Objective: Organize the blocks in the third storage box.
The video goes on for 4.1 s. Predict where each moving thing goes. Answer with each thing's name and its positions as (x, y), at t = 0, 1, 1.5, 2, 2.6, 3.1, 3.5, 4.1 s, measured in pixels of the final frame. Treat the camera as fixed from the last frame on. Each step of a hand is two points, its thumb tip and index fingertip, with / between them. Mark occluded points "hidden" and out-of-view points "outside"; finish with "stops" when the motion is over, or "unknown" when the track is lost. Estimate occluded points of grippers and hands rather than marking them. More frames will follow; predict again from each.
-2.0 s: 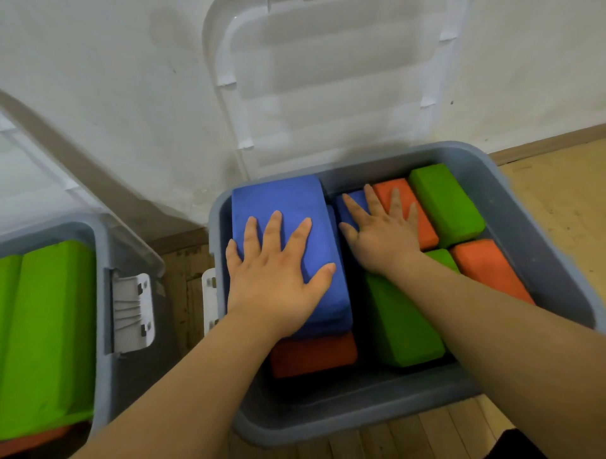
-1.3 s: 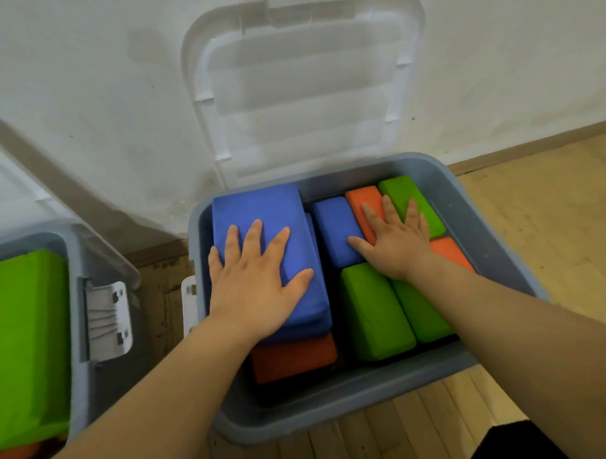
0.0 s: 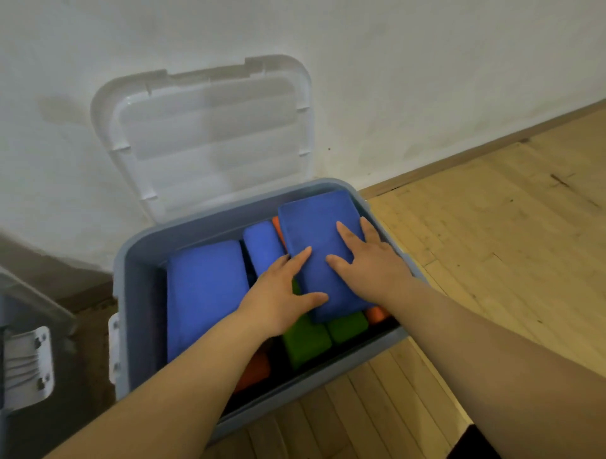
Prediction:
blue foam block: (327, 251) (335, 304) stops
blue foam block: (206, 293) (213, 295) (235, 196) (316, 226) (321, 224) stops
orange foam block: (252, 371) (252, 371) (252, 371) (252, 371) (219, 345) (193, 334) (117, 259) (65, 261)
green foam block: hidden hidden hidden hidden hidden hidden (168, 372) (226, 341)
left hand: (326, 295)/(308, 243) (213, 355)/(188, 289) (224, 278)/(186, 207) (276, 280)/(257, 227) (143, 325)/(127, 291) (150, 318)/(122, 284) (128, 297)/(59, 252) (83, 286)/(18, 257)
right hand: (328, 257)/(340, 222) (227, 350)/(234, 290) (254, 239)/(277, 186) (329, 234)/(350, 190) (222, 349)/(245, 302) (198, 333)/(219, 269) (160, 261)/(182, 209) (222, 372)/(253, 320)

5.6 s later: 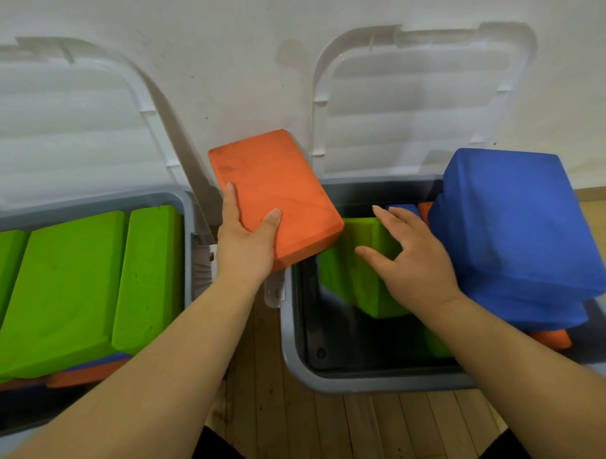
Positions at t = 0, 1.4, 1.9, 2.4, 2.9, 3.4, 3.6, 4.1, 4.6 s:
blue foam block: (521, 222) (521, 222) (521, 222) (521, 222) (520, 218) (476, 181) (443, 194) (393, 211) (394, 214)
orange foam block: (276, 197) (366, 247) (358, 317) (361, 322) stops
green foam block: (365, 265) (396, 316) stops
left hand: (273, 206)/(225, 181) (348, 242)/(341, 181) (344, 316)/(340, 279) (415, 284)/(408, 233) (472, 288)/(472, 218) (489, 218)/(474, 134) (467, 208)/(451, 119) (420, 215)/(401, 139) (434, 218)/(398, 156)
right hand: (361, 245)/(378, 205) (380, 250)/(395, 191) (363, 312)/(357, 280) (454, 274)/(451, 210) (495, 281)/(524, 193) (450, 269)/(516, 153) (431, 281)/(479, 164) (436, 277)/(451, 206) (440, 291)/(464, 217)

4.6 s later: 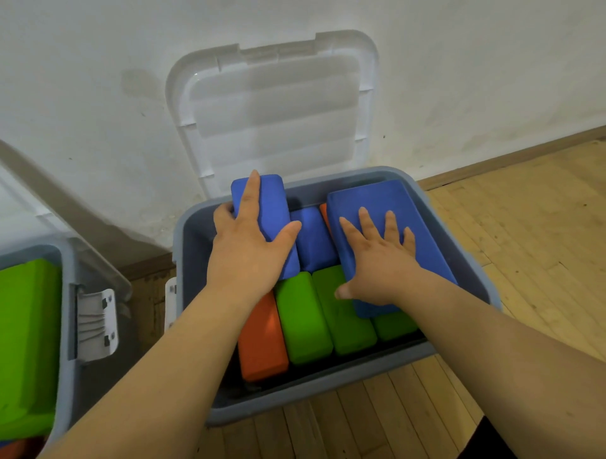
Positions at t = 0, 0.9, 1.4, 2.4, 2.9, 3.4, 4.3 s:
blue foam block: (388, 241) (388, 241) (396, 233) (226, 228) (206, 235) (233, 239) (248, 243)
blue foam block: (266, 225) (277, 243) stops
left hand: (297, 222)/(251, 169) (300, 243)/(271, 220) (324, 251)/(300, 226) (254, 252)/(182, 172) (228, 232)/(187, 187) (248, 225)/(219, 199) (110, 294)/(80, 246)
right hand: (334, 289)/(345, 213) (356, 243)/(369, 204) (356, 240)/(373, 202) (278, 256)/(253, 203) (269, 294)/(282, 244) (274, 291)/(288, 243) (177, 291)/(187, 246)

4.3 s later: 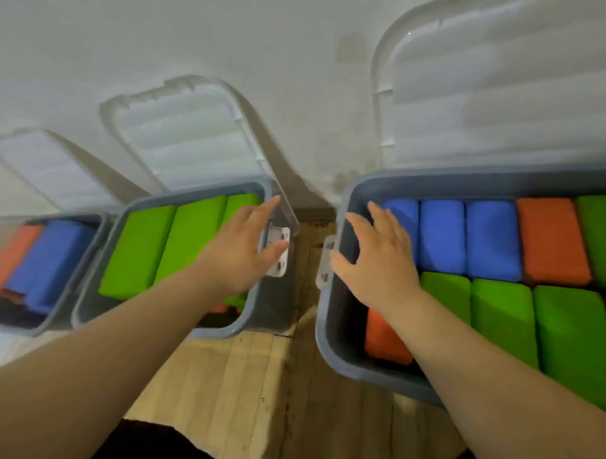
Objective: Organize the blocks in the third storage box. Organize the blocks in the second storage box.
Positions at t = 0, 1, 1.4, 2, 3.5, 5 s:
green foam block: (241, 213) (209, 237) (163, 214) (90, 211) (104, 221) (117, 211)
green foam block: (137, 251) (137, 251) (137, 251) (137, 251) (92, 237) (84, 227)
blue foam block: (200, 299) (200, 299) (200, 299) (200, 299) (239, 254) (238, 254)
left hand: (285, 239)/(274, 196) (188, 255)/(185, 227) (174, 244)/(179, 226) (85, 223)/(88, 195) (126, 240)/(118, 201) (139, 231)/(130, 194)
right hand: (330, 253)/(347, 214) (200, 259)/(219, 223) (149, 223)/(176, 176) (123, 224)/(132, 198) (212, 233)/(237, 215) (249, 219)/(264, 207)

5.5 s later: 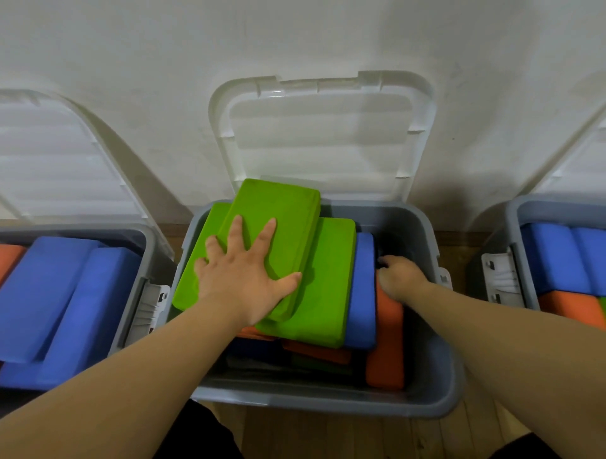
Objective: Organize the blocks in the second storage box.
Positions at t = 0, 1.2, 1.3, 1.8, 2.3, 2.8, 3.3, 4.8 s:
green foam block: (272, 244) (255, 246) (254, 247) (215, 241) (206, 250) (210, 252) (217, 251) (221, 253)
green foam block: (319, 281) (319, 281) (319, 281) (319, 281) (319, 281) (334, 283) (333, 275) (333, 274)
green foam block: (199, 260) (179, 275) (178, 274) (241, 288) (234, 327) hidden hidden hidden
blue foam block: (362, 290) (401, 260) (396, 246) (332, 261) (286, 265) (287, 260) (297, 261) (300, 256)
left hand: (300, 272)/(271, 215) (292, 277)/(255, 222) (290, 275)/(253, 221) (248, 265)/(204, 214) (289, 271)/(266, 211) (305, 281)/(296, 235) (316, 284)/(301, 230) (319, 288)/(319, 240)
right hand: (381, 269)/(379, 261) (385, 216)/(419, 172) (391, 203)/(426, 161) (343, 218)/(380, 188) (319, 244)/(316, 223) (343, 276)/(377, 260) (336, 260)/(358, 240) (373, 289)/(392, 251)

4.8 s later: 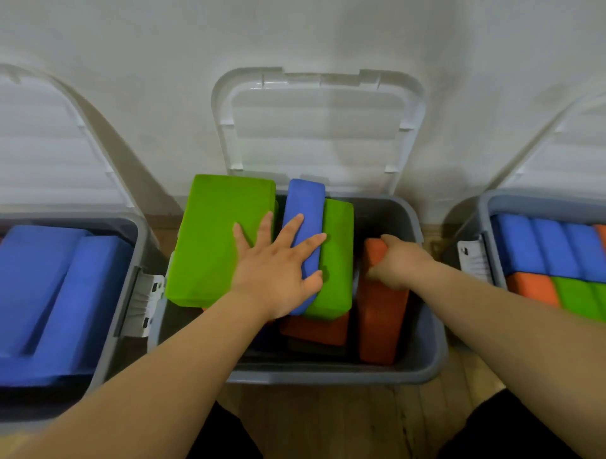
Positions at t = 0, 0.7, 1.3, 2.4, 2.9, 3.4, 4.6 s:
green foam block: (331, 257) (331, 257) (333, 257) (411, 217) (405, 223) (381, 235) (374, 237)
orange foam block: (382, 301) (378, 320) (397, 311) stops
left hand: (323, 271)/(322, 227) (320, 272)/(319, 229) (310, 269)/(309, 227) (317, 271)/(316, 228) (319, 270)/(316, 226) (315, 271)/(312, 231) (314, 270)/(312, 230)
right hand: (368, 273)/(383, 238) (381, 351)/(381, 311) (310, 310)/(324, 258) (421, 202)/(445, 158) (408, 200)/(423, 164) (371, 211)/(383, 190) (353, 227)/(371, 203)

